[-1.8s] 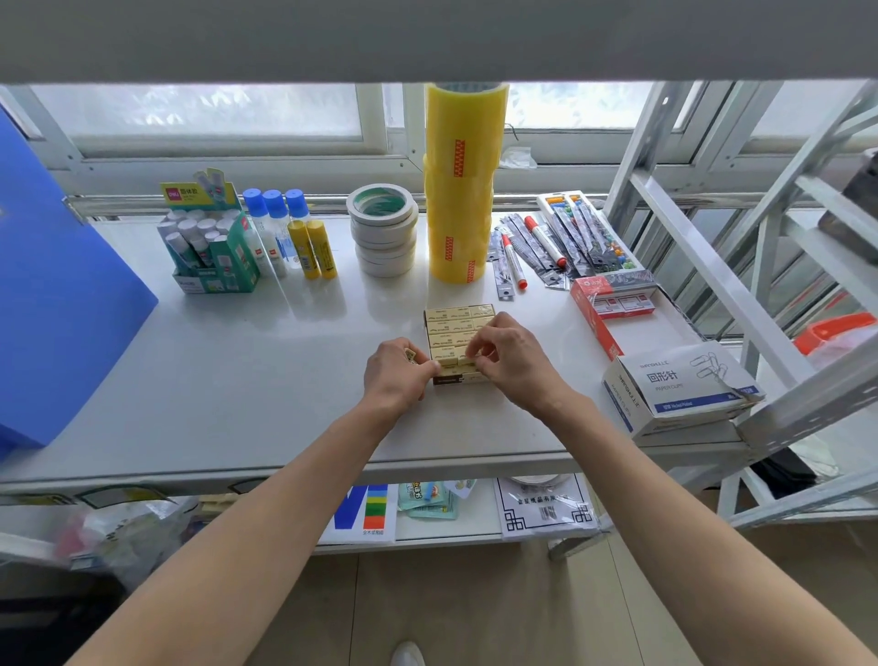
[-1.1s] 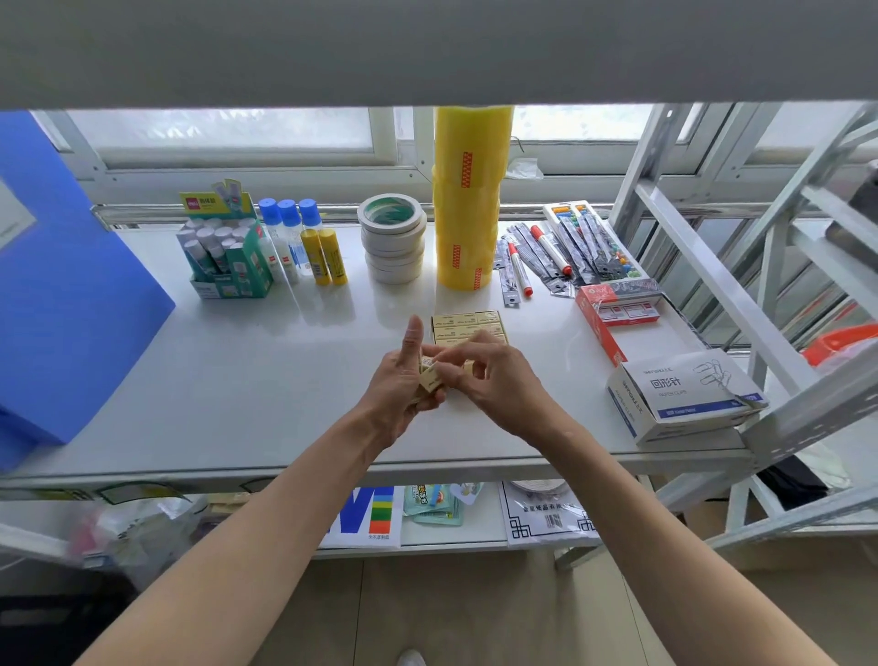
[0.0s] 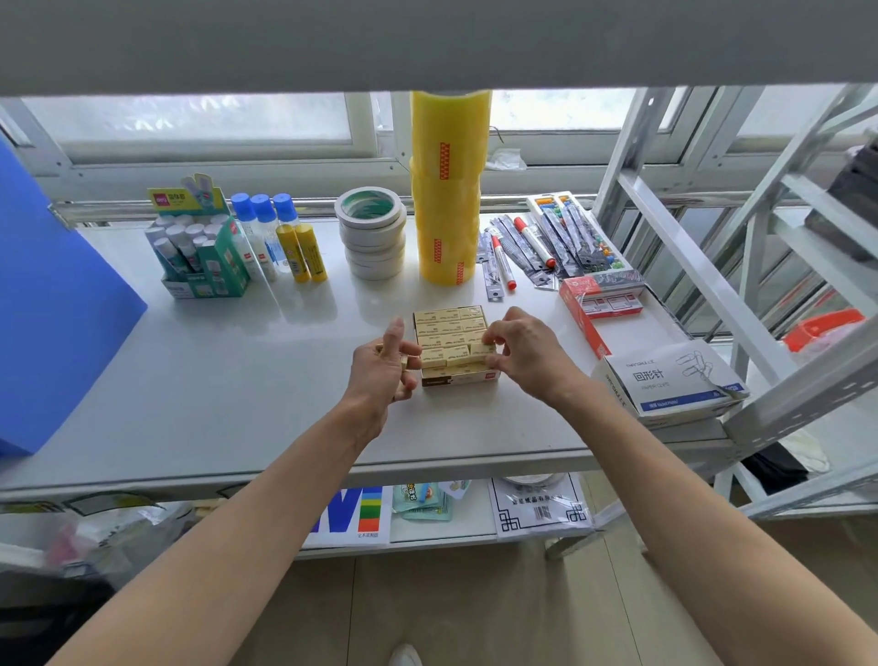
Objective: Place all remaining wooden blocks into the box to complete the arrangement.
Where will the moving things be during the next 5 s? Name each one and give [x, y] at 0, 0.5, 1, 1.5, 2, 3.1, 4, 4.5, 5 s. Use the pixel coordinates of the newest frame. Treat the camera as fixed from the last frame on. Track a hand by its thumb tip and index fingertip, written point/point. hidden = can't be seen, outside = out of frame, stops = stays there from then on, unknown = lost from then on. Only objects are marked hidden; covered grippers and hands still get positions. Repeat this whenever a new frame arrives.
small tan block: [409, 361] [410, 363] [410, 367] [441, 357] [446, 358] [443, 355] [432, 370] stops
left hand: [397, 316]/[420, 352] [395, 320]/[427, 352] [412, 333]/[444, 339] [427, 341]/[442, 360] [434, 366]/[436, 361] [411, 356]/[413, 358] [427, 361]/[416, 358] [420, 367]/[409, 362] [386, 326]/[415, 354]
right hand: [483, 357]/[483, 339] [485, 350]/[485, 349] [417, 365]/[419, 359] [450, 363]/[441, 349] [452, 364]/[444, 339] [446, 361]/[446, 344] [440, 363]/[437, 365] [429, 370]/[444, 367] [454, 346]/[451, 357]

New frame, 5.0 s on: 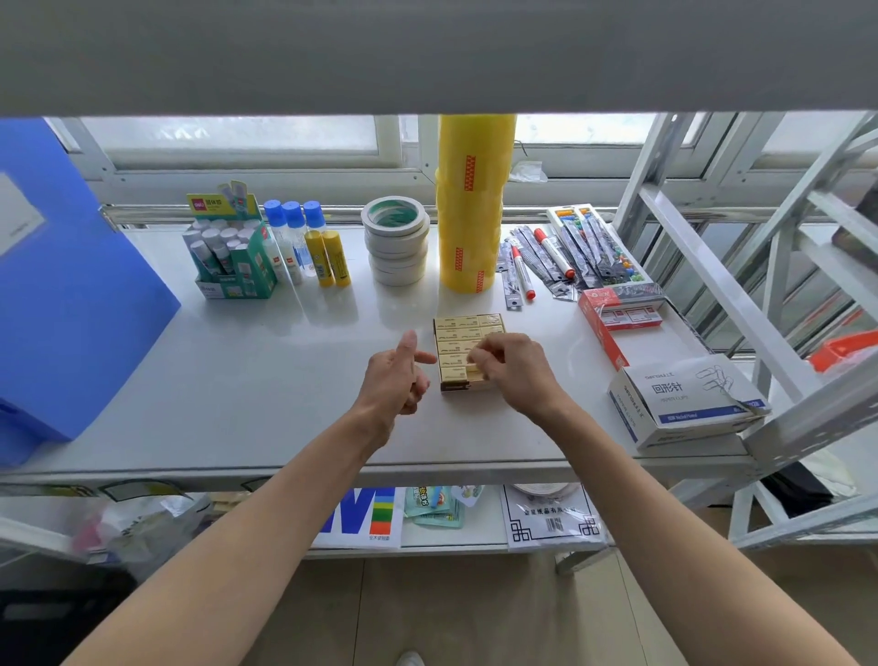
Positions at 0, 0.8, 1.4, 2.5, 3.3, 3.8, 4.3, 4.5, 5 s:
small tan block: hidden [467, 356] [470, 356] [465, 358] [474, 360] [480, 370] stops
small tan block: hidden hidden hidden hidden hidden hidden hidden [413, 384] [441, 380]
left hand: [408, 331]/[435, 359] [433, 332]/[460, 362] [458, 350]/[464, 351] [449, 346]/[470, 362] [460, 353]/[461, 358] [440, 372]/[437, 358] [436, 369]/[436, 361] [416, 346]/[428, 349] [403, 320]/[455, 327]
right hand: [474, 352]/[470, 362] [466, 348]/[476, 347] [479, 370]/[478, 359] [462, 367]/[468, 347] [468, 369]/[476, 356] [487, 375]/[482, 360] [483, 370]/[480, 371] [479, 367]/[479, 363] [433, 389]/[441, 366]

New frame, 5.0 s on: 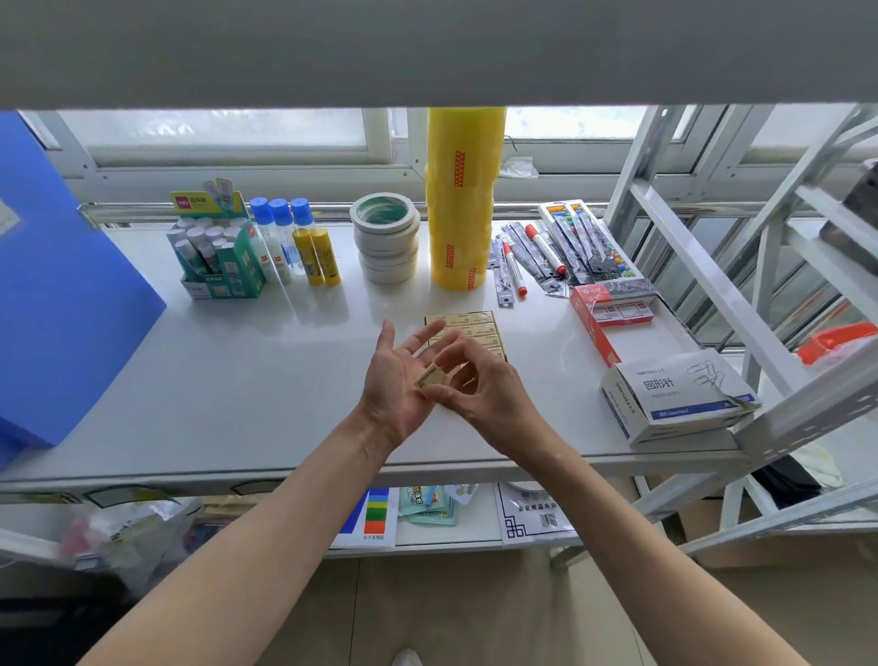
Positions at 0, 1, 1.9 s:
small tan block: [432, 379] [512, 351] [492, 366]
left hand: [394, 319]/[446, 326] [449, 348]/[450, 342] [429, 369]/[423, 355]
right hand: [424, 389]/[433, 365] [505, 357]/[511, 341] [498, 359]/[496, 362]

